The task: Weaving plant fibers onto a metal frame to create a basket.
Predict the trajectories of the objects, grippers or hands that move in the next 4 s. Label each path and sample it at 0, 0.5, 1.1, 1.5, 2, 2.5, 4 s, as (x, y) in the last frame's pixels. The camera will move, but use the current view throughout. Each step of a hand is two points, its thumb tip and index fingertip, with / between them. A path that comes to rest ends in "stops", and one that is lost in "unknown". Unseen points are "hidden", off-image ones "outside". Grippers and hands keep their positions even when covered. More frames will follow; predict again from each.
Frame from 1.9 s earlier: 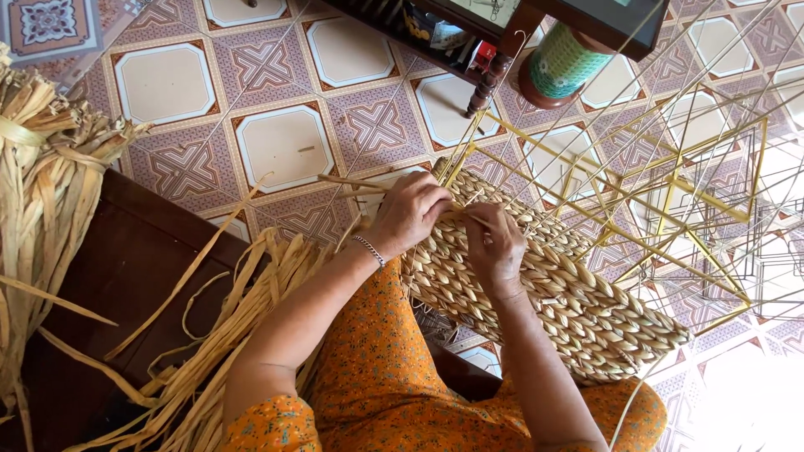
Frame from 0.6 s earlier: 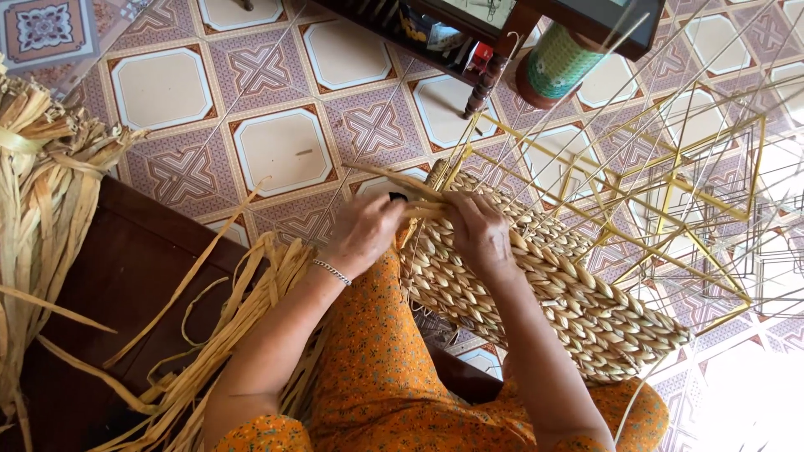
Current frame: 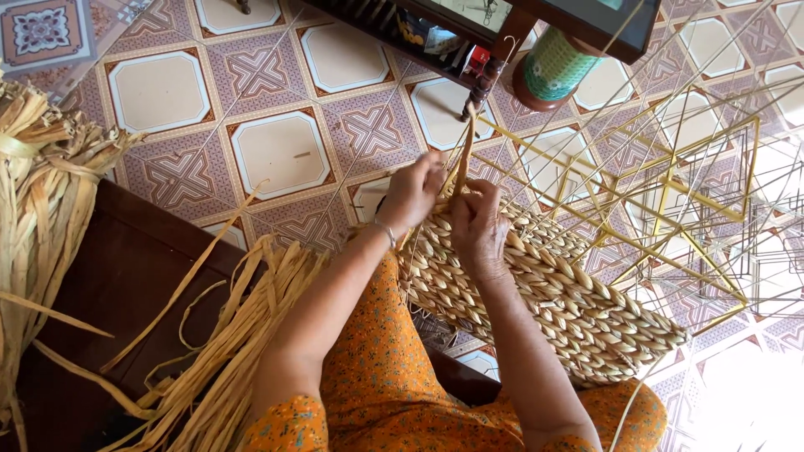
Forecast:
left hand: (442, 169)/(446, 156) (432, 174)/(439, 173) (430, 170)/(434, 170) (399, 170)/(410, 169) (424, 250)/(416, 234) (421, 233)/(422, 226) (431, 190)/(432, 187)
right hand: (461, 196)/(472, 184) (461, 187)/(461, 181) (455, 194)/(452, 188) (442, 199)/(443, 190) (442, 191)/(442, 191) (415, 199)/(411, 200) (459, 196)/(457, 198)

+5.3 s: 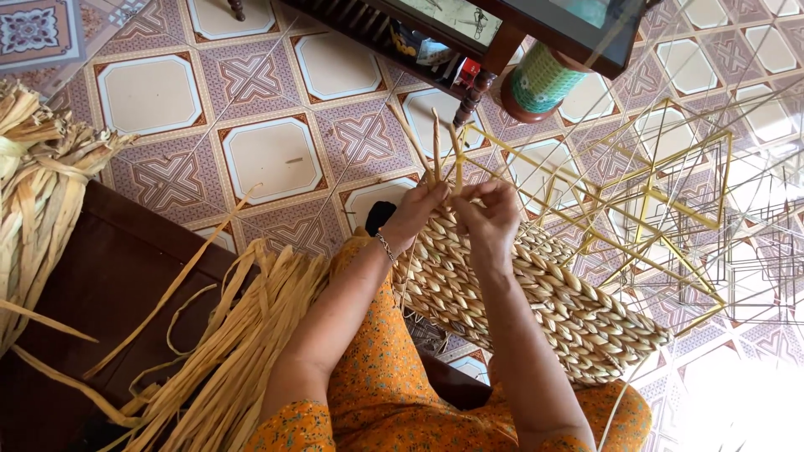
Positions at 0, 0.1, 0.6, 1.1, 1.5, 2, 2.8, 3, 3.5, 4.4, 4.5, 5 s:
left hand: (443, 187)/(452, 199) (443, 188)/(451, 199) (448, 200)/(443, 202) (452, 195)/(452, 186) (453, 199)/(447, 202) (451, 194)/(445, 180) (451, 201)/(446, 193) (455, 209)/(454, 203) (447, 202)/(452, 188) (458, 209)/(475, 201) (459, 217)/(485, 203) (478, 229)/(466, 219)
right hand: (459, 201)/(477, 189) (456, 210)/(477, 194) (445, 233)/(447, 240) (440, 276)/(443, 286) (487, 238)/(491, 223) (471, 210)/(472, 198) (463, 220)/(472, 208) (458, 215)/(469, 198) (477, 215)/(481, 223) (495, 241)/(501, 243) (508, 224)/(515, 225) (510, 229)/(516, 245)

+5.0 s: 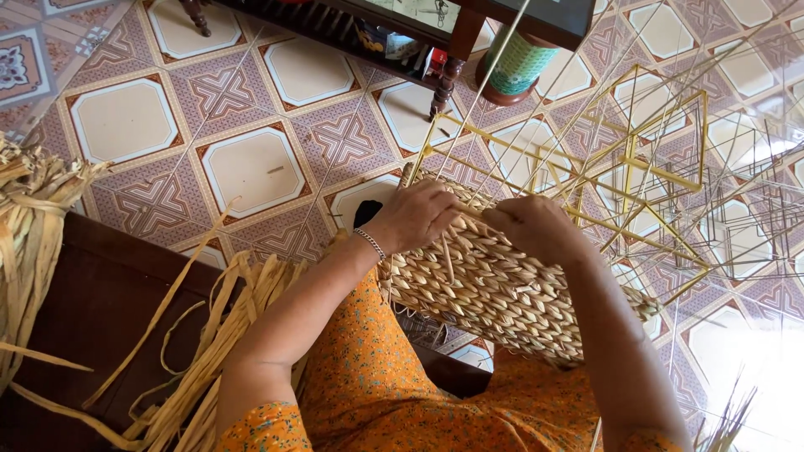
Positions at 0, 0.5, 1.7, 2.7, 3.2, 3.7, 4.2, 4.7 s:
left hand: (457, 220)/(445, 211) (447, 192)/(450, 181) (450, 191)/(460, 162) (453, 199)/(449, 183) (463, 222)/(469, 214) (461, 214)/(464, 201) (478, 217)/(462, 212) (460, 222)/(453, 219)
right hand: (487, 217)/(495, 232) (545, 228)/(550, 219) (486, 240)/(489, 239) (474, 224)/(471, 210) (486, 214)/(492, 209) (470, 236)/(472, 243) (503, 224)/(498, 221) (467, 227)/(475, 206)

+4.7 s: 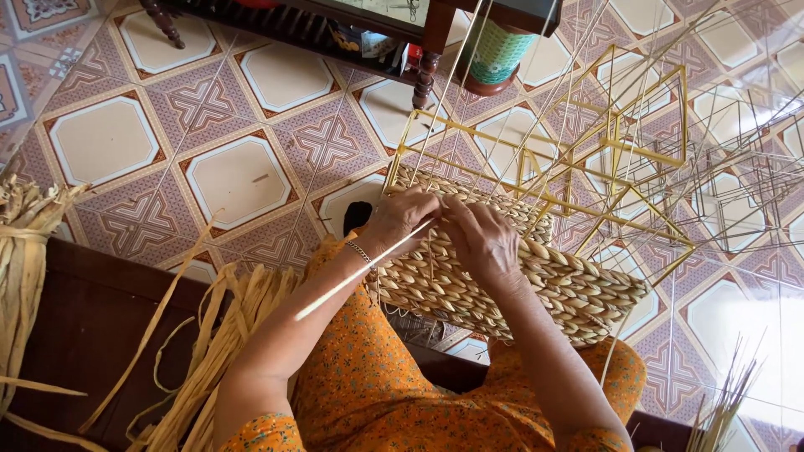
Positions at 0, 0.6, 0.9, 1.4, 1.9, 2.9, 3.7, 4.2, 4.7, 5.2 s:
dried plant fiber strand: hidden hidden hidden hidden hidden (240, 332) (365, 271) (417, 263) (617, 271) (536, 285)
dried plant fiber strand with a thin tip: hidden hidden hidden hidden hidden (236, 341) (333, 307) (384, 299) (390, 325) (369, 292)
left hand: (439, 215)/(431, 213) (452, 198)/(448, 188) (449, 195)/(448, 196) (449, 194)/(453, 175) (261, 297)/(254, 298) (263, 315)/(256, 312) (369, 270)/(375, 270) (422, 278)/(418, 271) (438, 316)/(425, 311) (457, 215)/(453, 197)
right hand: (444, 219)/(451, 198) (462, 220)/(471, 229) (440, 235)/(450, 242) (449, 224)/(455, 209) (452, 213)/(459, 214) (455, 213)/(461, 219) (434, 247)/(431, 245) (436, 256)/(439, 257) (629, 264)/(626, 265) (495, 221)/(498, 223)

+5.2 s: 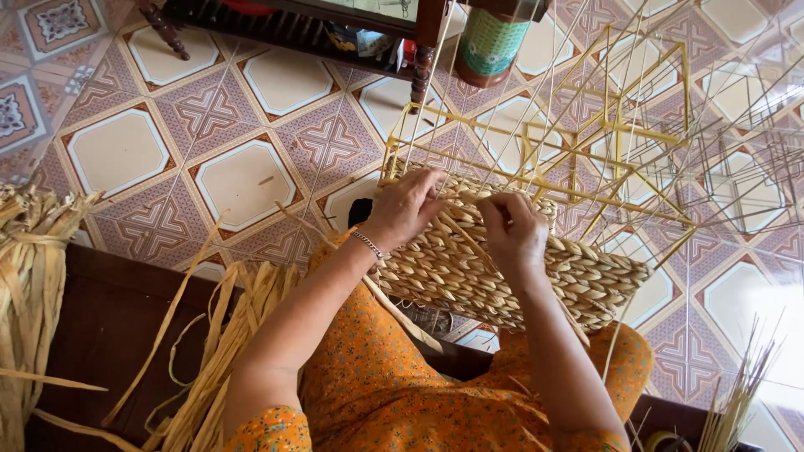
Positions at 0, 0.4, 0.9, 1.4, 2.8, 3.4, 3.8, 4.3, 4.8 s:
dried plant fiber strand: (528, 264) (509, 254) (513, 258) (503, 248) (500, 235) (509, 235) (518, 253) (567, 249) (589, 258)
left hand: (447, 200)/(441, 183) (422, 197)/(422, 200) (435, 186)/(433, 164) (435, 192)/(451, 188) (454, 216)/(443, 215) (452, 193)/(452, 176) (457, 202)/(459, 196) (458, 213)/(475, 197) (467, 231)/(464, 213)
right hand: (482, 202)/(486, 204) (447, 203)/(456, 203) (446, 208)/(460, 209) (467, 223)/(473, 222) (462, 205)/(464, 204) (473, 218)/(484, 223) (486, 251)/(493, 248) (517, 231)/(528, 227) (531, 230)/(552, 251)

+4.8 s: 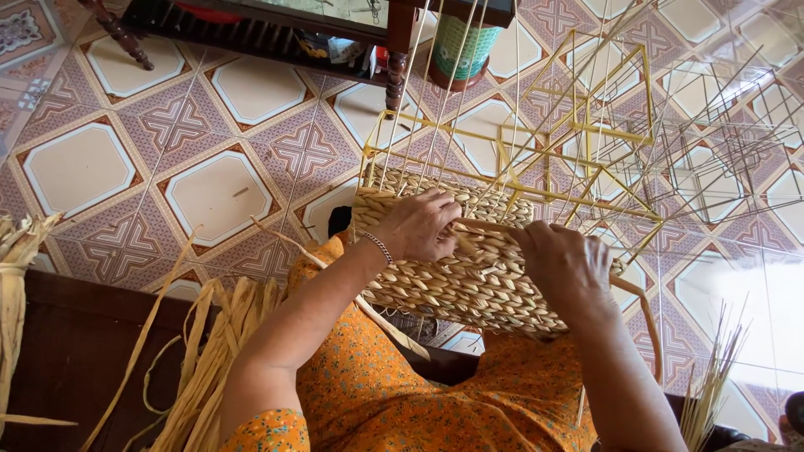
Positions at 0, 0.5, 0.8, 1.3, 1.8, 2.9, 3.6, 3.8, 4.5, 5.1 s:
dried plant fiber strand: (572, 256) (554, 245) (537, 251) (527, 261) (526, 276) (518, 277) (527, 275) (529, 277) (516, 278) (534, 265)
dried plant fiber strand with a thin tip: (348, 289) (348, 289) (348, 289) (348, 289) (348, 289) (348, 289) (349, 279) (369, 263) (627, 285) (565, 272)
left hand: (453, 235)/(449, 217) (451, 204)/(445, 205) (443, 207)/(438, 214) (450, 194)/(454, 181) (457, 213)/(455, 200) (452, 218)/(447, 202) (351, 294)/(363, 284) (375, 263)/(369, 266) (444, 282)/(445, 267) (448, 219)/(451, 223)
right hand: (515, 231)/(536, 251) (524, 244)/(537, 244) (472, 219)/(495, 225) (480, 231)/(487, 226) (472, 223)/(475, 220) (502, 235)/(511, 236) (508, 273)/(513, 274) (510, 270)/(508, 263) (643, 261)/(618, 250) (482, 223)/(492, 225)

